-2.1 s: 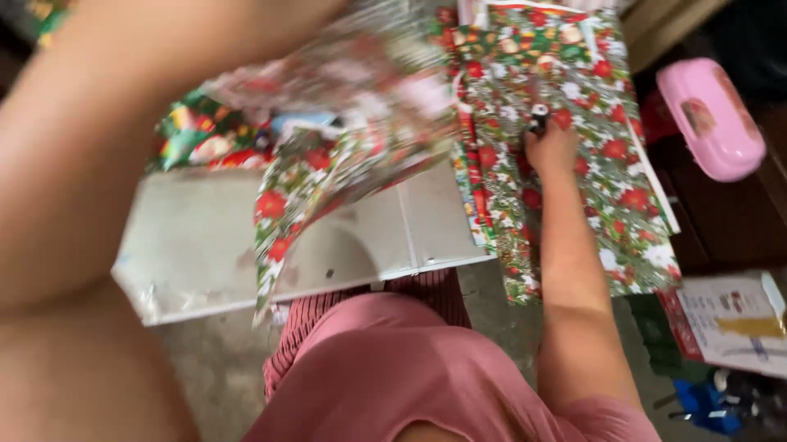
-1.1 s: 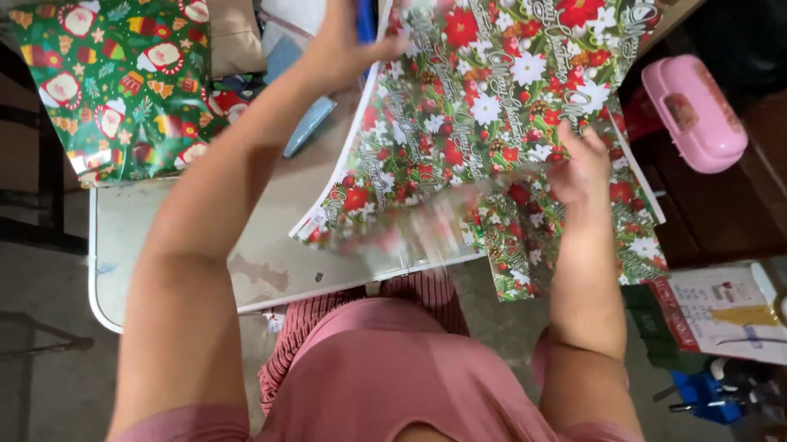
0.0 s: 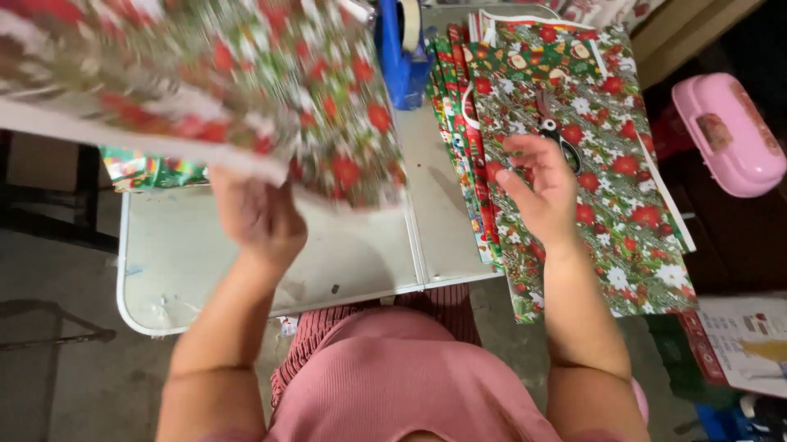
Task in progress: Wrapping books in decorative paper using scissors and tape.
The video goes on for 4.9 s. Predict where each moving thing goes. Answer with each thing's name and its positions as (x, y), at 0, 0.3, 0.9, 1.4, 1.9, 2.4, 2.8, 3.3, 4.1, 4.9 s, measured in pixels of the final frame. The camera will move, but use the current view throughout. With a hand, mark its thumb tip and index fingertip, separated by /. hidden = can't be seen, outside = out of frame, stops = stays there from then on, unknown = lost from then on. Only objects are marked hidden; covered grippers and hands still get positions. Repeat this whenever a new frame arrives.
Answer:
poinsettia-print wrapping paper sheet: (234, 86) (236, 185) (325, 64) (390, 196) (394, 210) (388, 222) (383, 236) (382, 234) (385, 235) (390, 235)
left hand: (283, 165)/(269, 174) (176, 224)/(167, 229) (208, 151)/(200, 149) (309, 265)/(305, 244) (322, 270)/(306, 239) (369, 206)/(362, 158) (394, 174)/(382, 160) (387, 168)/(388, 160) (392, 165)/(393, 159) (421, 161)/(428, 151)
right hand: (494, 169)/(512, 136) (353, 126)/(363, 92) (457, 66)/(464, 50) (480, 256)/(487, 249) (486, 233)/(492, 240) (471, 239)/(475, 220) (469, 235)/(469, 222) (469, 228)/(469, 219) (468, 225)/(475, 212) (458, 168)/(459, 163)

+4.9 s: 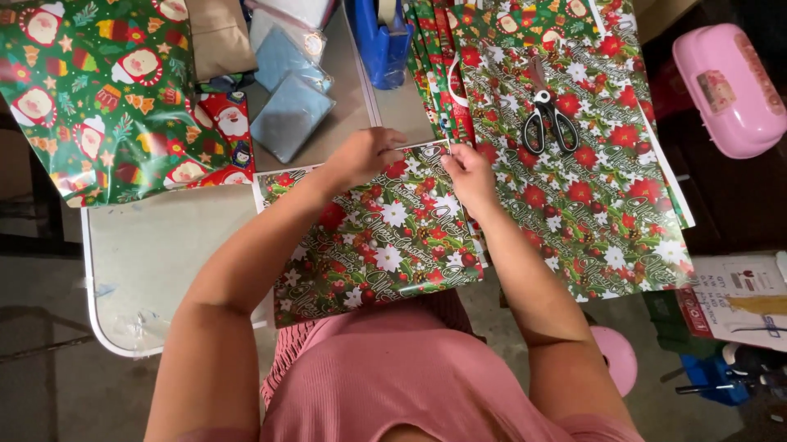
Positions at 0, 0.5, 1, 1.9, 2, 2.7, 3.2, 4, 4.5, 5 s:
poinsettia-print wrapping paper sheet: (375, 236) (372, 242) (373, 243) (370, 243) (370, 243) (370, 244) (374, 236) (375, 211) (364, 215) (363, 214)
left hand: (403, 155)/(409, 142) (435, 162)/(437, 147) (440, 159)/(443, 150) (443, 156)/(442, 150) (441, 155)/(441, 149) (447, 153)/(450, 150) (365, 174)/(365, 160) (320, 167)/(324, 170) (376, 219)/(354, 176) (386, 284)/(371, 198)
right hand: (444, 158)/(444, 151) (443, 157)/(440, 157) (445, 157)/(440, 160) (439, 161)/(435, 162) (440, 161)/(435, 162) (446, 159)/(436, 159) (453, 153)/(447, 157) (427, 127)/(437, 127) (366, 222)/(374, 183) (384, 291)/(372, 213)

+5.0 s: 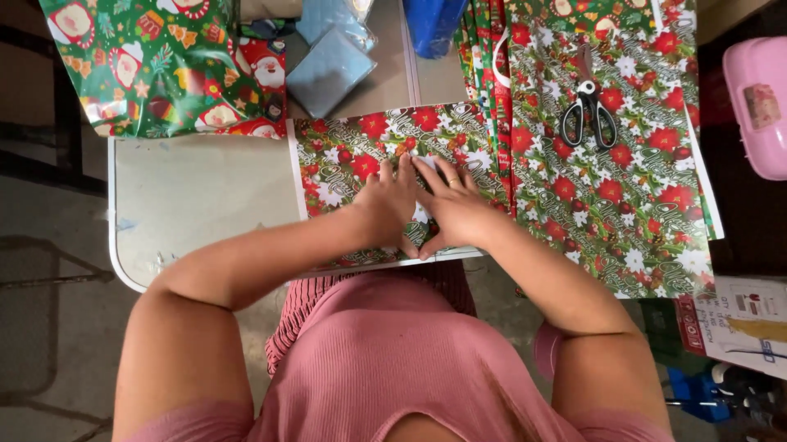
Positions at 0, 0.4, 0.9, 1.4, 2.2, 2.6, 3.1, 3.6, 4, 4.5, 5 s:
poinsettia-print wrapping paper sheet: (400, 184) (398, 185) (403, 187) (408, 188) (420, 195) (425, 105) (423, 158) (523, 69) (482, 84) (489, 79) (464, 86)
black and white scissors: (587, 92) (587, 92) (587, 92) (587, 92) (601, 111) (621, 163) (546, 210) (565, 222) (553, 242) (515, 259) (540, 238)
left hand: (412, 258)/(407, 170) (376, 272)/(379, 183) (309, 285)/(307, 213) (386, 177)/(378, 102) (392, 151)/(398, 121) (388, 75)/(376, 37) (389, 129)/(377, 122) (426, 62)/(412, 66) (416, 87)/(409, 98) (411, 74)/(417, 84) (372, 91)/(367, 92)
right hand: (414, 264)/(409, 184) (437, 257)/(423, 175) (490, 246)/(485, 168) (553, 157)/(572, 123) (604, 151)/(618, 136) (653, 225)/(609, 184) (524, 257)/(536, 218) (578, 248)/(549, 213) (582, 296)/(531, 239) (561, 311)/(494, 258) (574, 298)/(521, 230)

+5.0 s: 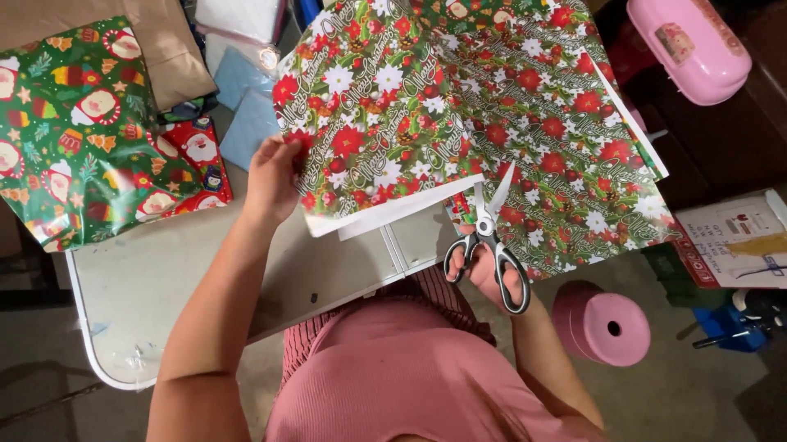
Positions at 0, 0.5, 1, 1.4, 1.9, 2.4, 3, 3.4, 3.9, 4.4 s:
poinsettia-print wrapping paper sheet: (375, 110) (364, 99) (360, 86) (284, 126) (257, 123) (318, 167) (342, 197) (423, 165) (383, 108) (349, 164)
black and white scissors: (484, 228) (485, 213) (459, 221) (389, 259) (349, 228) (467, 153) (437, 157) (479, 308) (498, 208) (508, 156)
left hand: (292, 139)/(287, 141) (296, 133)/(278, 111) (296, 130)/(274, 108) (205, 171)/(178, 145) (187, 175)/(162, 150) (251, 207)/(234, 170) (331, 196)/(299, 146) (510, 29)/(514, 14) (269, 158)/(267, 98) (280, 238)/(222, 183)
right hand: (520, 278)/(462, 226) (516, 272)/(464, 215) (465, 281)/(446, 214) (425, 287)/(379, 261) (387, 237)/(350, 254) (476, 163)/(443, 155) (417, 193)/(426, 165) (504, 329)/(453, 293) (502, 182)/(472, 175) (522, 168)/(498, 171)

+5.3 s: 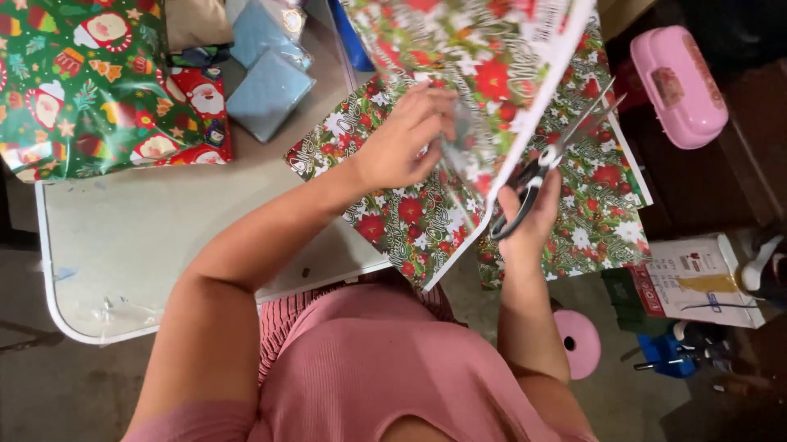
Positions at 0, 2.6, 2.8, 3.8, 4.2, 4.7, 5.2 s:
poinsettia-print wrapping paper sheet: (449, 135) hidden (397, 153) (398, 151) stops
black and white scissors: (550, 158) (444, 289) (441, 278) (439, 273) stops
right hand: (496, 186)/(533, 158) (446, 321)/(433, 291) (439, 308)/(425, 280) (443, 303)/(427, 284) (443, 301)/(427, 283) (434, 301)/(429, 284) (433, 289)/(423, 272)

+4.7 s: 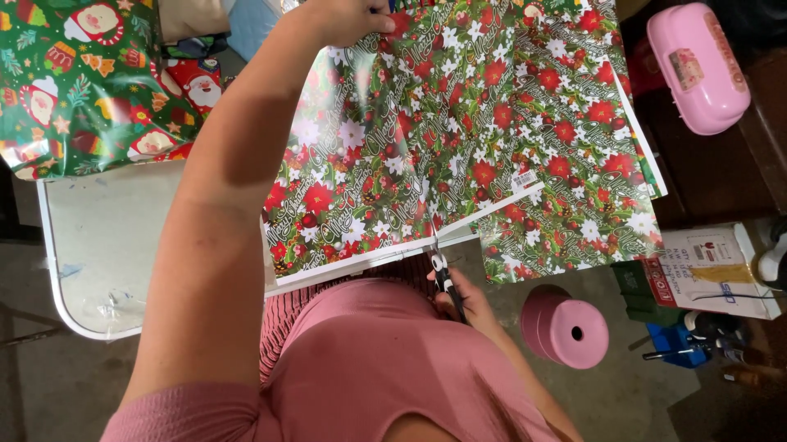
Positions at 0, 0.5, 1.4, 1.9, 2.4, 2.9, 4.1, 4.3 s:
poinsettia-print wrapping paper sheet: (400, 139) (404, 144) (403, 146) (404, 150) (404, 157) (403, 156) (406, 170) (407, 175)
black and white scissors: (439, 263) (438, 265) (432, 259) (433, 254) (427, 237) (423, 233) (419, 209) (418, 201)
left hand: (391, 22)/(368, 33) (396, 27)/(384, 32) (398, 30)/(385, 36) (406, 36)/(394, 43) (411, 47)/(399, 55) (413, 48)/(401, 54) (421, 59)/(406, 68) (426, 68)/(417, 74)
right hand: (435, 296)/(430, 278) (434, 284)/(424, 267) (425, 274)/(415, 262) (421, 266)/(414, 257) (417, 259)/(414, 257) (415, 258)/(409, 248) (411, 235)/(407, 233) (411, 228)/(415, 237)

